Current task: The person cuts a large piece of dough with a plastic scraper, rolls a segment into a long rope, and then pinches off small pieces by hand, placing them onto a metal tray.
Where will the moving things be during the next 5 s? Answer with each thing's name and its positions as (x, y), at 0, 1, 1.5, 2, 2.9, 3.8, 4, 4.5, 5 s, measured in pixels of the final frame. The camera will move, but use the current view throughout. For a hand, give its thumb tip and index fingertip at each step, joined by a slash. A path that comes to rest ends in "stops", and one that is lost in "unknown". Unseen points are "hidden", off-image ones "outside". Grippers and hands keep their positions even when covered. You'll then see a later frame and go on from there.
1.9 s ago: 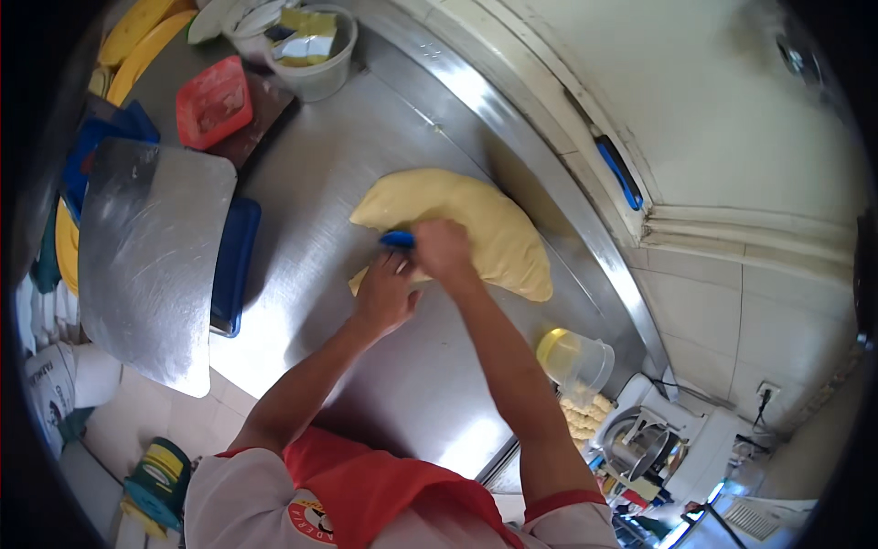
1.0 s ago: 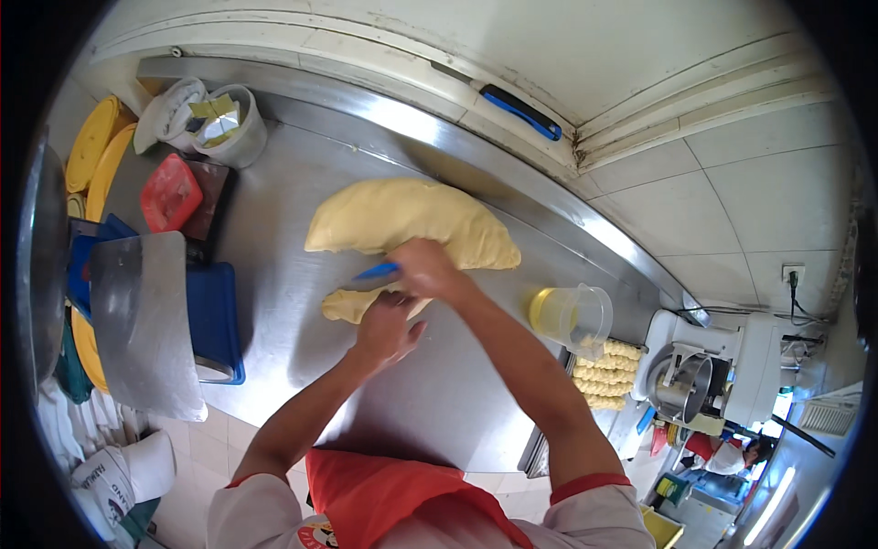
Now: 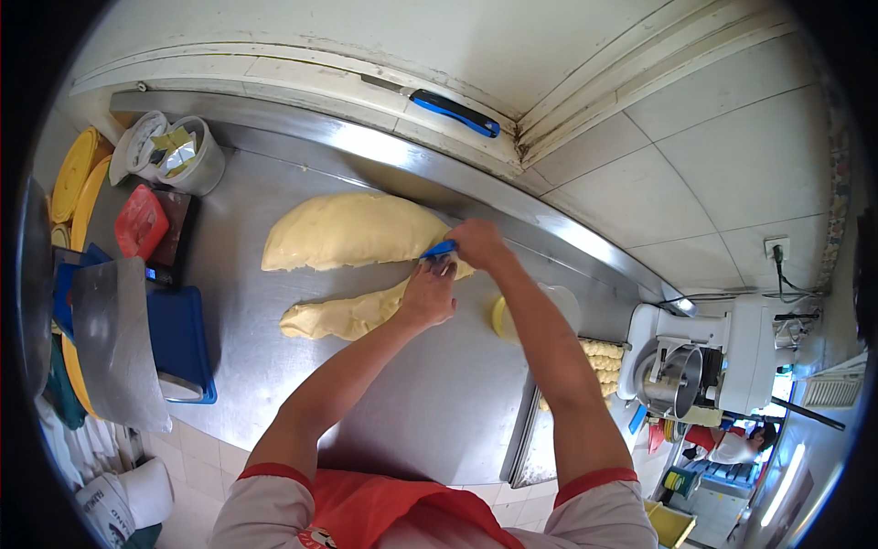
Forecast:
blue plastic dough scraper: (442, 250) (465, 246) stops
long strip of dough: (373, 307) (379, 316) (392, 395) (369, 440) (361, 427) (379, 406) (376, 423) (394, 408) (387, 435)
left hand: (454, 298)/(453, 263) (373, 341)/(368, 301) (302, 372)/(305, 349) (430, 476)/(442, 455) (291, 421)/(297, 406) (411, 415)/(405, 384) (442, 454)/(445, 430) (444, 404)/(439, 376) (496, 454)/(497, 439)
right hand: (460, 249)/(453, 250) (477, 268)/(479, 239) (482, 425)/(478, 404) (437, 457)/(450, 439) (469, 454)/(470, 437) (473, 419)/(493, 400) (463, 455)/(478, 436) (471, 421)/(489, 400) (507, 447)/(506, 436)

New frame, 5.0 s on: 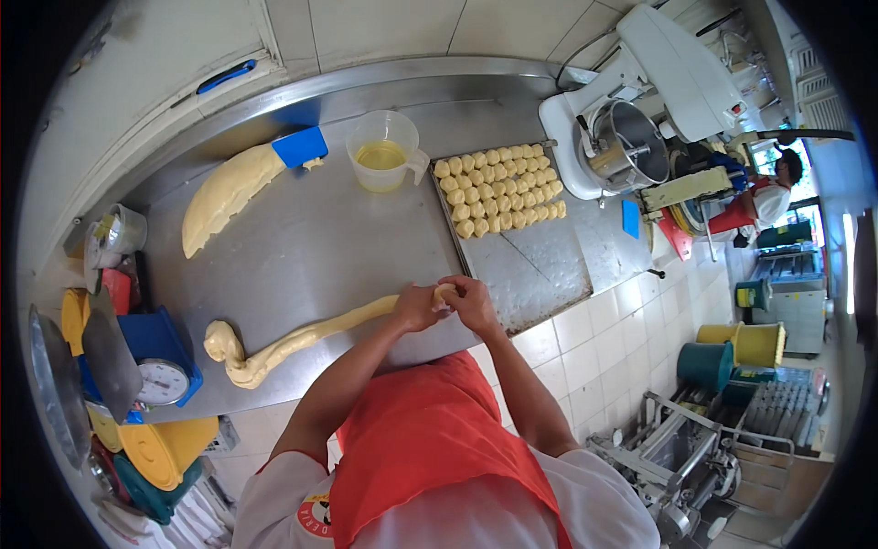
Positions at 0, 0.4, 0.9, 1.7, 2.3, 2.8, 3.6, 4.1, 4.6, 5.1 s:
long strip of dough: (316, 331) (303, 339) (291, 345) (295, 344) (298, 344) (292, 350) (290, 349) (291, 344) (286, 349) (281, 351)
small dough ball: hidden hidden hidden hidden (458, 309) (472, 257) (480, 257) stops
left hand: (445, 309)/(439, 293) (431, 314)/(423, 301) (423, 314)/(419, 297) (422, 307)/(417, 309) (417, 288)/(409, 278) (398, 304)/(400, 278) (417, 314)/(411, 309) (401, 312)/(403, 293) (399, 309)/(398, 282) (395, 304)/(388, 302)
right hand: (447, 294)/(443, 284) (436, 289)/(440, 277) (415, 276)/(426, 290) (418, 290)/(422, 293) (464, 312)/(458, 307) (461, 255)/(482, 247) (425, 290)/(431, 296) (488, 247)/(497, 244) (397, 295)/(394, 290) (399, 307)/(406, 317)

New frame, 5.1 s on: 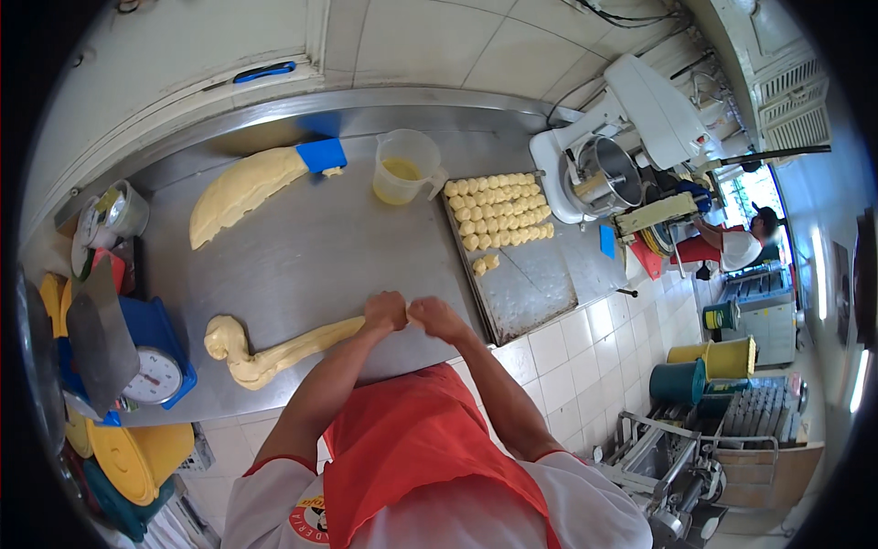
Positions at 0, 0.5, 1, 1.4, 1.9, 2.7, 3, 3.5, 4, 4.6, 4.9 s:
metal tray with rows of dough balls: (510, 253) (510, 253) (510, 253) (502, 252) (502, 252) (556, 318) (619, 369) (667, 410) (704, 417) (710, 395) (711, 389)
small dough ball: (480, 266) (478, 263) (464, 256) (456, 262) (470, 255) hidden hidden hidden hidden hidden hidden
small dough ball: (491, 261) (491, 261) (476, 256) (469, 265) (481, 258) hidden hidden hidden hidden hidden hidden
small dough ball: (414, 320) (509, 269) (479, 258) (479, 260) (490, 254) hidden hidden hidden hidden hidden hidden
left hand: (402, 310)/(393, 308) (482, 283)/(470, 262) (482, 264)/(468, 243) (471, 312)/(456, 310) (478, 306)/(471, 310) (504, 356)/(488, 342) (556, 408)/(557, 389) (586, 396)/(581, 385) (673, 387)/(669, 379) stops
right hand: (410, 310)/(415, 320) (505, 266)/(508, 262) (490, 264)/(494, 248) (556, 279)/(561, 272) (563, 267)/(567, 269) (559, 372)/(552, 357) (604, 421)/(604, 406) (644, 439)/(645, 427) (686, 431)/(686, 426) (697, 398)/(698, 397) (698, 389)/(698, 389)

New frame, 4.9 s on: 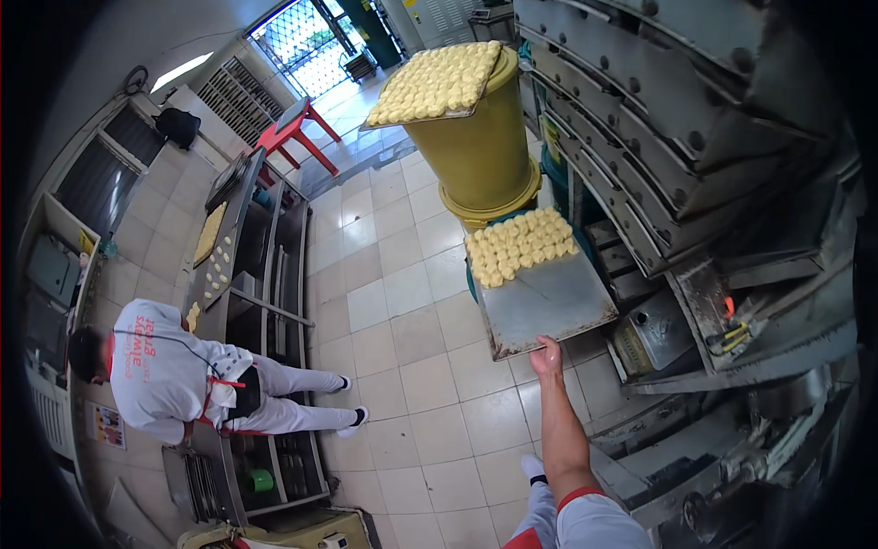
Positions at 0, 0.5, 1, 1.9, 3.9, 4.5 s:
metal tray with rows of dough balls: (538, 281) (507, 288) hidden hidden hidden hidden
right hand: (534, 341)/(534, 333) (461, 529)/(457, 533) outside unknown

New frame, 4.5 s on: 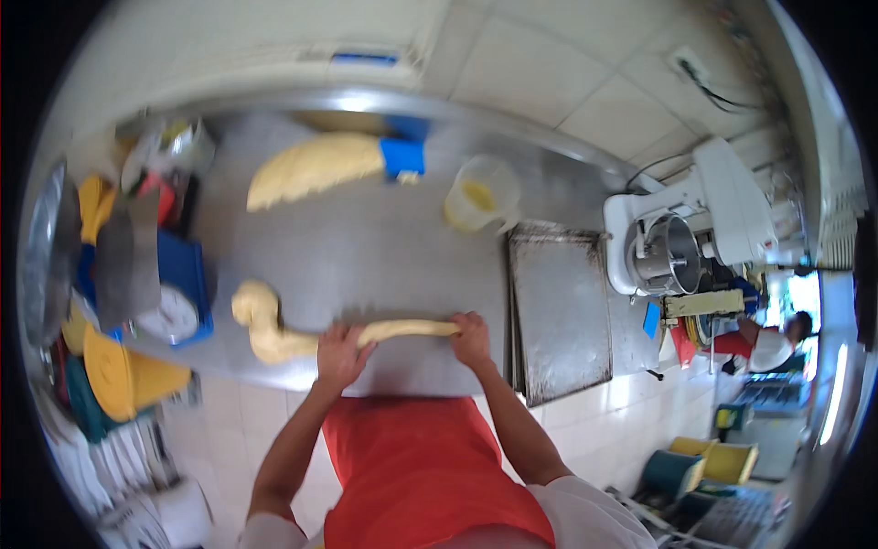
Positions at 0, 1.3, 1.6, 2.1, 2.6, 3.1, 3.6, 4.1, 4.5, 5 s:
long strip of dough: (329, 343) (344, 349) (343, 343) (347, 345) (372, 329) (399, 312) (362, 335) (384, 320) (379, 324) (349, 339)
small dough ball: hidden hidden hidden hidden (538, 281) (521, 246) stops
left hand: (376, 347)/(363, 324) (375, 361)/(363, 341) (464, 350)/(465, 314) (488, 333)/(483, 333) (460, 320)/(464, 302) (462, 321)/(464, 290) (465, 331)/(457, 333) (443, 326)/(449, 299) (456, 333)/(457, 307) (446, 322)/(443, 319)
right hand: (458, 333)/(454, 323) (483, 342)/(482, 328) (482, 333)/(482, 322) (497, 312)/(501, 317) (526, 284)/(525, 278) (489, 293)/(496, 284) (481, 313)/(484, 321) (526, 255)/(531, 251) (463, 318)/(460, 313) (475, 335)/(469, 339)

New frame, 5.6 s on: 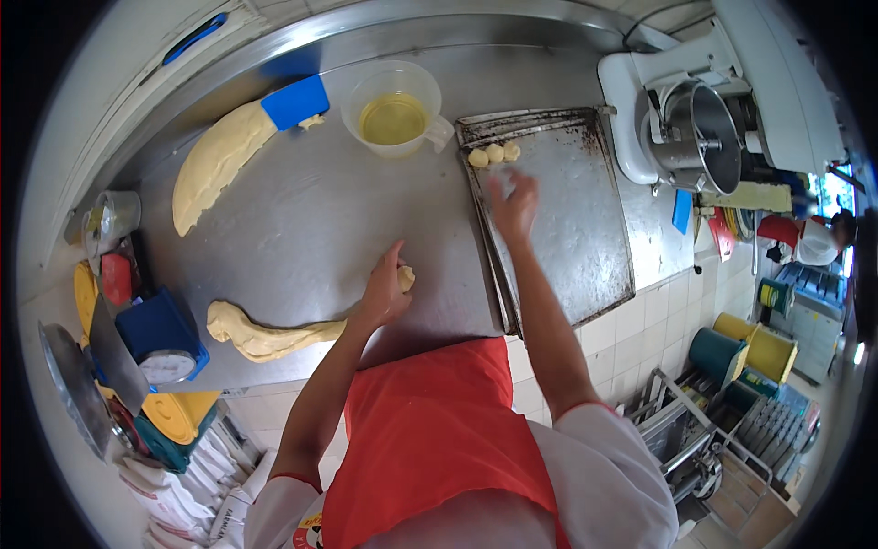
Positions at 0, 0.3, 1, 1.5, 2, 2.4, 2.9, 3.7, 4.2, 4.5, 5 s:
long strip of dough: (299, 336) (309, 331) (300, 336) (297, 340) (287, 338) (288, 338) (285, 339) (299, 336) (293, 338) (286, 337) (281, 340)
small dough ball: hidden hidden (532, 165) (525, 144) stops
small dough ball: hidden hidden hidden hidden (411, 324) (547, 149) (541, 143) stops
small dough ball: hidden hidden hidden hidden hidden hidden hidden (563, 163) (556, 142) stops
left hand: (407, 288)/(402, 246) (422, 294)/(418, 284) (394, 287)/(394, 258) (402, 288)/(393, 251) (392, 277)/(386, 278) (380, 293)/(380, 265) (388, 295)/(382, 264) (440, 303)/(434, 278) (410, 292)/(401, 244) (412, 294)/(407, 288) (387, 285)/(383, 255)
right hand: (484, 184)/(497, 178) (425, 269)/(424, 263) (536, 164)/(540, 160) (407, 279)/(404, 269) (408, 296)/(413, 303) (542, 146)/(548, 149) (384, 288)/(384, 278) (562, 158)/(567, 159) (414, 277)/(412, 264) (406, 276)/(415, 268) (494, 207)/(498, 200)

